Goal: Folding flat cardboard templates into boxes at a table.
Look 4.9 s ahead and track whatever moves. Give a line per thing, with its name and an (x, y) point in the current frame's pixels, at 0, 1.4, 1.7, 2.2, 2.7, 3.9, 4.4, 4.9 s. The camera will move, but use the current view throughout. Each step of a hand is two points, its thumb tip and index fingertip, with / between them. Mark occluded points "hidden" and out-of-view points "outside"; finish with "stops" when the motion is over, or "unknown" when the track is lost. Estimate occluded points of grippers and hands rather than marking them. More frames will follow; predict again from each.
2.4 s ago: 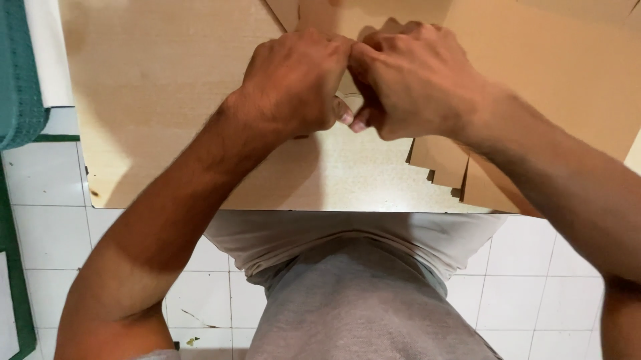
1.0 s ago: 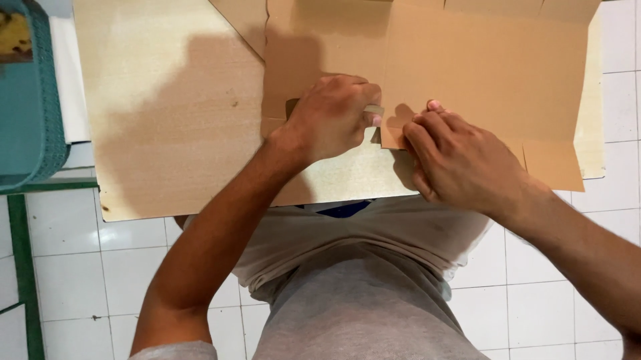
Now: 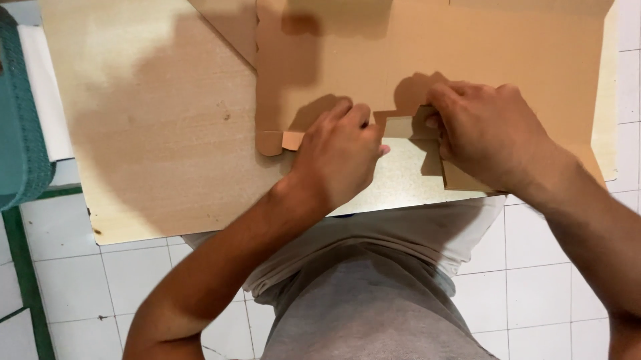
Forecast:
stack of creased brown cardboard templates: (426, 60) (425, 61) (432, 75) (420, 79) (416, 93) (420, 88) (428, 85) outside
left hand: (385, 148)/(364, 144) (390, 141)/(375, 116) (398, 25)/(376, 41) (380, 16)/(369, 20) (374, 15)/(362, 19) (248, 105)/(205, 79) (285, 153)/(263, 154) (237, 25)/(217, 17)
right hand: (446, 126)/(442, 116) (430, 147)/(423, 90) (458, 129)/(457, 116) (417, 41)/outside (388, 28)/(418, 33) outside (574, 38)/(593, 42) (617, 14)/outside

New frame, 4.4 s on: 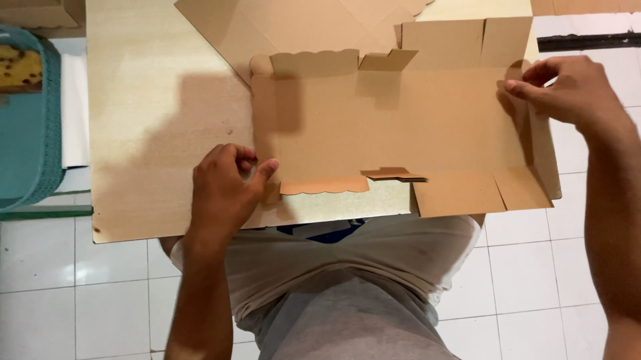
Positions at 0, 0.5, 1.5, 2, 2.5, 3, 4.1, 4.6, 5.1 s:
stack of creased brown cardboard templates: (399, 120) (404, 45) (380, 34) (389, 27) outside (407, 2) outside stops
left hand: (273, 163)/(254, 164) (242, 51)/(228, 42) (307, 23)/outside (313, 96)/(303, 86) (353, 35)/(341, 5) (339, 43)/(326, 2) (335, 37)/outside (334, 38)/outside (363, 78)/(326, 31)
right hand: (507, 85)/(524, 89) (533, 68)/(560, 51) (482, 140)/(482, 130) (496, 102)/(513, 81) (480, 75)/(503, 48) (481, 71)/(497, 63) (373, 113)/(379, 93) (350, 120)/(360, 99) (369, 81)/(370, 73)

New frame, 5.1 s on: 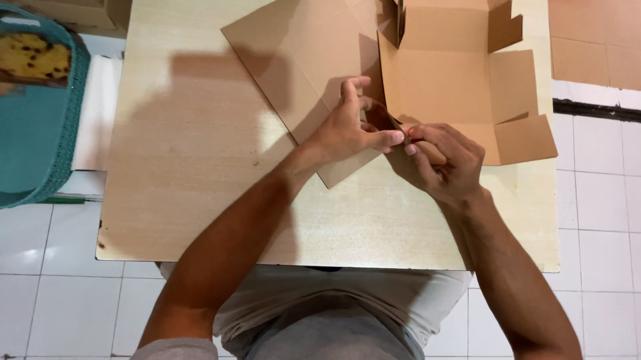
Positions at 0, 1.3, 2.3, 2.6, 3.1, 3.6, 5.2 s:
stack of creased brown cardboard templates: (444, 58) (446, 63) (429, 110) (448, 98) (421, 131) (405, 130) (420, 145)
single scalloped brown cardboard box template: (444, 58) (447, 58) (474, 31) (476, 0) (471, 57) (470, 63) (475, 84)
left hand: (401, 137)/(367, 82) (384, 140)/(386, 90) (373, 137)/(392, 90) (373, 133)/(387, 92) (386, 79)/(384, 50) (403, 73)/(412, 50) (393, 89)/(410, 56)
right hand: (407, 143)/(409, 135) (404, 149)/(401, 149) (526, 89)/(517, 104) (569, 25)/(555, 45) (473, 134)/(466, 133) (424, 139)/(426, 119) (468, 112)/(474, 117)

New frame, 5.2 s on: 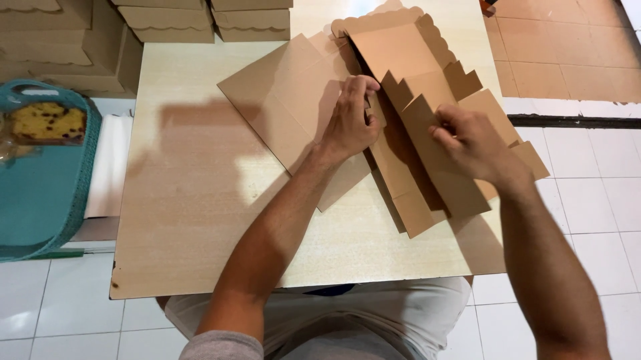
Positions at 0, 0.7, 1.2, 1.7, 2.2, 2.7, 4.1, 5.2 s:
stack of creased brown cardboard templates: (399, 165) (421, 116) (410, 113) (416, 79) (406, 106) stops
single scalloped brown cardboard box template: (436, 110) hidden hidden outside (287, 210) (272, 193) (267, 201) (268, 201)
left hand: (368, 119)/(379, 91) (363, 118)/(380, 93) (356, 99)/(369, 89) (392, 85)/(388, 72) (306, 203)/(307, 196) (262, 243)/(240, 217) (239, 263)/(206, 233) (239, 249)/(222, 228)

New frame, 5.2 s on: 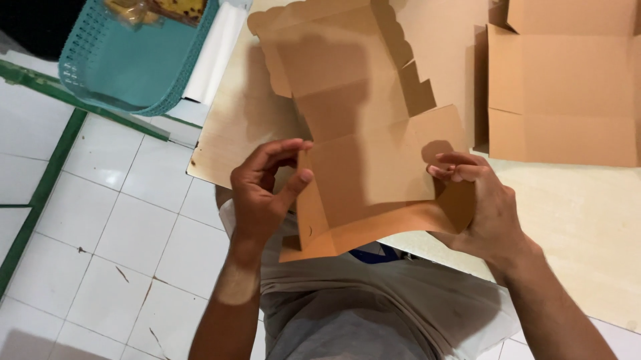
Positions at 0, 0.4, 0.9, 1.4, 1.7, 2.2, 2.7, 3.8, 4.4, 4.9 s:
single scalloped brown cardboard box template: (356, 135) (362, 133) (360, 133) (362, 126) (363, 127) (370, 114) (357, 117) (315, 141) (321, 138) (322, 123)
left hand: (312, 171)/(302, 144) (340, 189)/(331, 152) (325, 213)/(293, 143) (273, 190)/(286, 173) (292, 242)/(280, 167) (270, 200)/(289, 183) (314, 217)/(333, 211) (367, 201)/(371, 218) (407, 193)/(398, 190) (418, 161)/(436, 138)
right hand: (420, 221)/(452, 178) (429, 218)/(452, 175) (431, 201)/(451, 157) (421, 210)/(451, 147) (424, 209)/(455, 146) (427, 207)/(459, 140) (426, 177)/(459, 149) (410, 189)/(410, 189) (415, 186)/(413, 182) (407, 185)/(406, 191)

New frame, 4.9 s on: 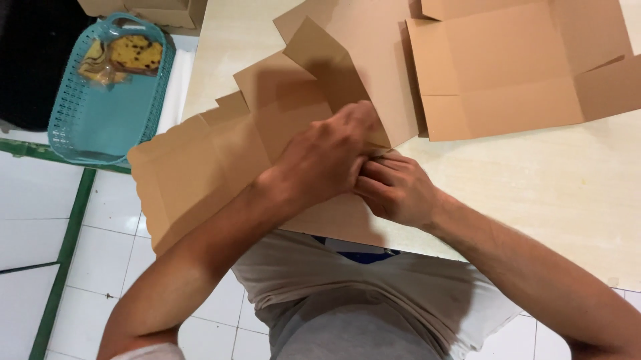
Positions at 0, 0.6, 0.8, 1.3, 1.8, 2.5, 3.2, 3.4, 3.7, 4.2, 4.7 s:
single scalloped brown cardboard box template: (260, 140) (249, 147) (252, 148) (255, 151) (254, 152) (255, 150) (263, 152) (260, 151) (261, 150) (260, 157) (259, 161)
left hand: (359, 157)/(366, 133) (331, 158)/(333, 158) (338, 159)/(342, 163) (351, 159)/(352, 165) (352, 160)/(352, 167) (354, 159)/(352, 169) (358, 163)/(355, 173) (353, 163)/(355, 174) (351, 158)/(358, 168) (356, 160)/(362, 174) (358, 161)/(364, 173)
right hand: (351, 181)/(355, 187) (357, 174)/(351, 185) (360, 173)/(362, 181) (360, 165)/(365, 178) (360, 171)/(368, 177) (366, 168)/(371, 178) (373, 159)/(376, 174) (375, 161)/(381, 171) (375, 160)/(384, 173) (374, 161)/(383, 176) (377, 157)/(386, 174)

